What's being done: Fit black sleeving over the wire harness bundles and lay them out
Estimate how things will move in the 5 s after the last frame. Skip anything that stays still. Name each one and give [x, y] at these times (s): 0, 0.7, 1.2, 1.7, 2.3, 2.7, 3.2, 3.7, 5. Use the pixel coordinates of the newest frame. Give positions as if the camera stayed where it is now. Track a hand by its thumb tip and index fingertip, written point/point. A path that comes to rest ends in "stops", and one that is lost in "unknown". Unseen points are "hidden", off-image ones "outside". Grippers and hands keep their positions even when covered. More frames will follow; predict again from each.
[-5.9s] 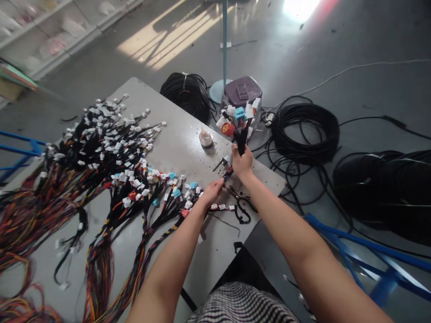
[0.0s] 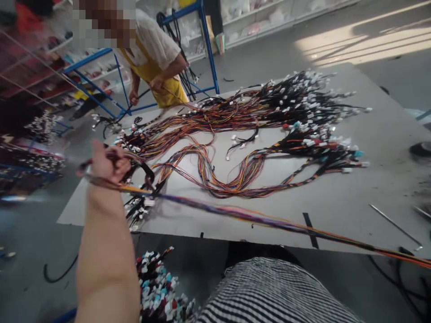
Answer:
multicolored wire harness with connectors: [249, 218] [311, 216] [343, 214] outside outside outside outside outside outside
thin bent metal rod: [395, 226] [395, 226] [395, 226] [395, 226] [395, 226] [383, 212] [395, 220] outside outside

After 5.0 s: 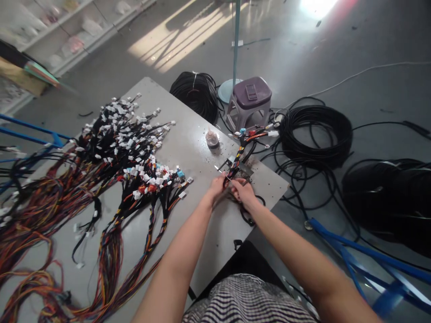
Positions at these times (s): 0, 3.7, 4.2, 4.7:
multicolored wire harness with connectors: [229, 177] [213, 212] stops
long black sleeving tube: hidden outside outside [165, 281]
right hand: [233, 179]/[235, 182] [168, 286]/[163, 302] [197, 244]/[195, 249] [213, 198]/[220, 192]

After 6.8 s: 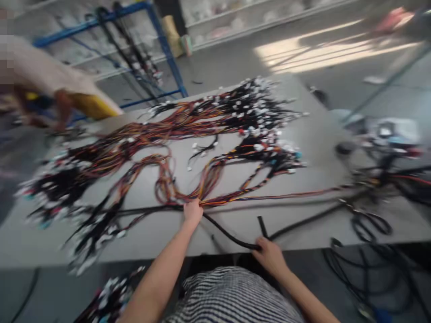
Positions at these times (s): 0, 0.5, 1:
multicolored wire harness with connectors: [249, 199] [199, 203] [186, 201]
long black sleeving tube: [232, 238] [218, 234] [202, 216]
left hand: [198, 207]/[200, 205] [121, 208]/[122, 209] [142, 198]/[145, 201]

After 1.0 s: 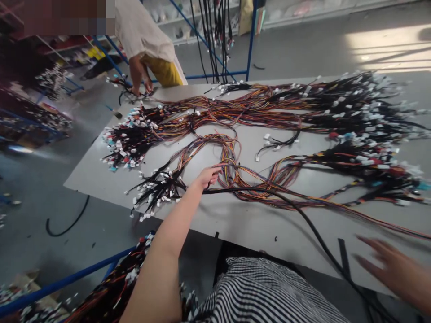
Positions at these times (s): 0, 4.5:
multicolored wire harness with connectors: [276, 188] outside
long black sleeving tube: [300, 212] outside
left hand: [222, 169]/[224, 173] outside

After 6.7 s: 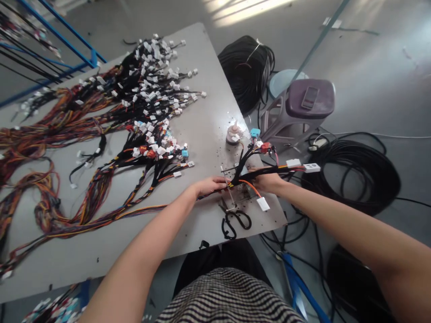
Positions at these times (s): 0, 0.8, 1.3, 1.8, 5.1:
multicolored wire harness with connectors: [158, 208] [162, 209] [142, 227] [135, 234] [29, 268]
long black sleeving tube: hidden [223, 187] [186, 206] [149, 227] [74, 245]
left hand: [228, 187]/[234, 184] [210, 191]/[209, 202] [151, 223]/[150, 230] [113, 245]/[112, 247] unknown
right hand: [248, 178]/[249, 179] [251, 178]/[253, 180] [260, 198]/[267, 190] [223, 179]/[219, 188] [144, 231]/[132, 237]

